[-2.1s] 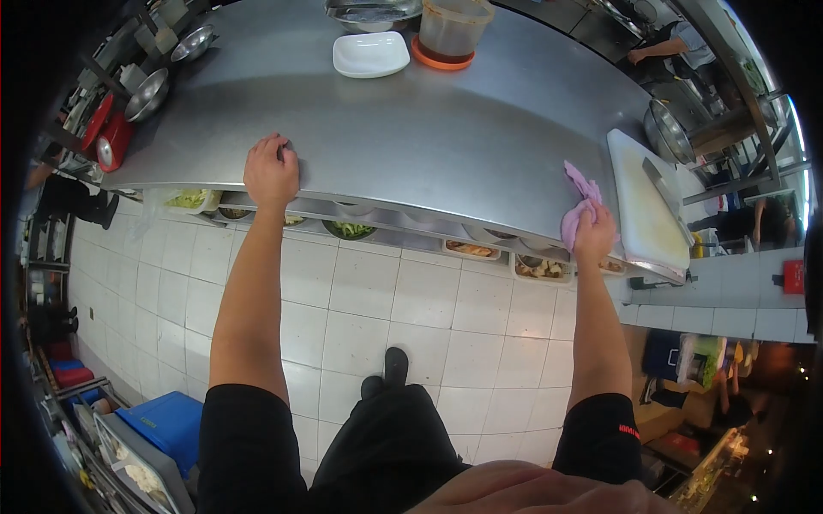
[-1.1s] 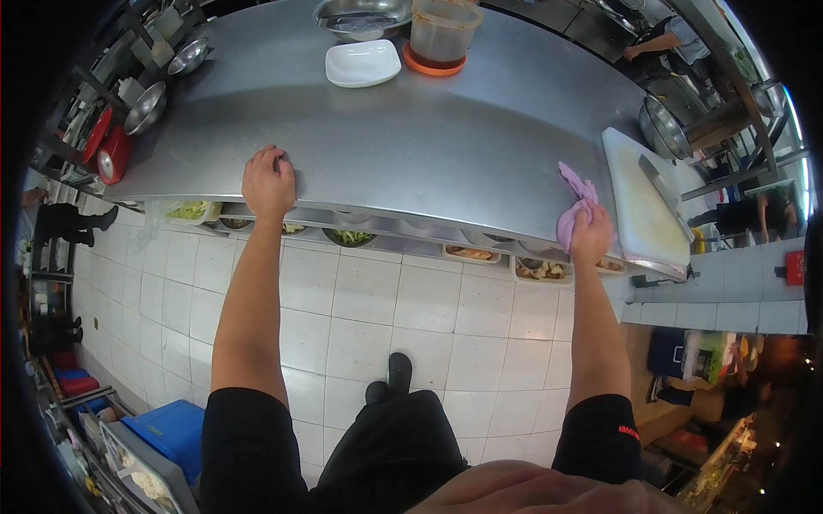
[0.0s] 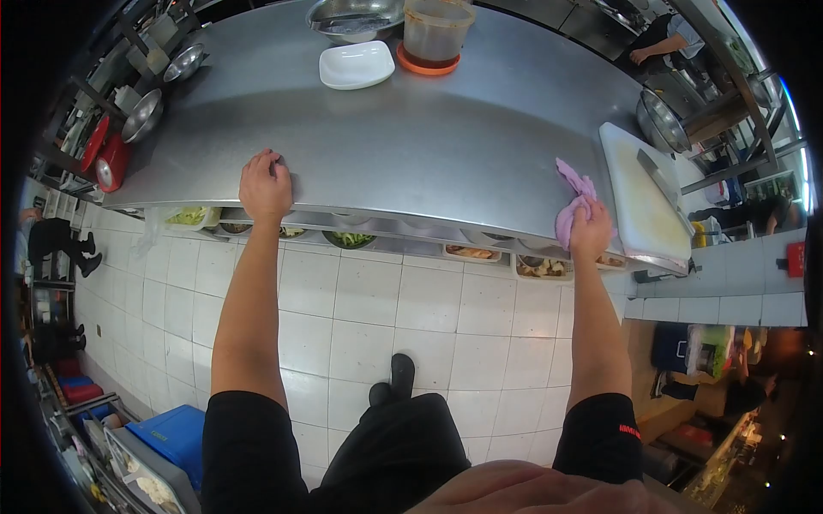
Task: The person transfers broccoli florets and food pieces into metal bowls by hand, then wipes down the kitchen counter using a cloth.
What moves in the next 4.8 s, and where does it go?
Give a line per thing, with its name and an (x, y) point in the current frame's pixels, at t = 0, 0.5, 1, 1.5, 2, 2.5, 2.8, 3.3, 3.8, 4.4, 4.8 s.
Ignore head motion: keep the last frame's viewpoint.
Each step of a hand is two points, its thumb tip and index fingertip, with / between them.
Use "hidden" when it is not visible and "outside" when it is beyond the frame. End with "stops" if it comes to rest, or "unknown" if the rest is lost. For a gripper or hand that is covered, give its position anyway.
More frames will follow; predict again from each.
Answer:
left hand: (277, 165)/(276, 157) (277, 165)/(276, 157) (277, 165)/(275, 157) (276, 165)/(275, 157) (277, 164)/(275, 157) (277, 165)/(276, 158) (276, 164)/(276, 157) (277, 164)/(276, 157) (276, 166)/(274, 159) (273, 167)/(267, 157) (262, 160)/(252, 149)

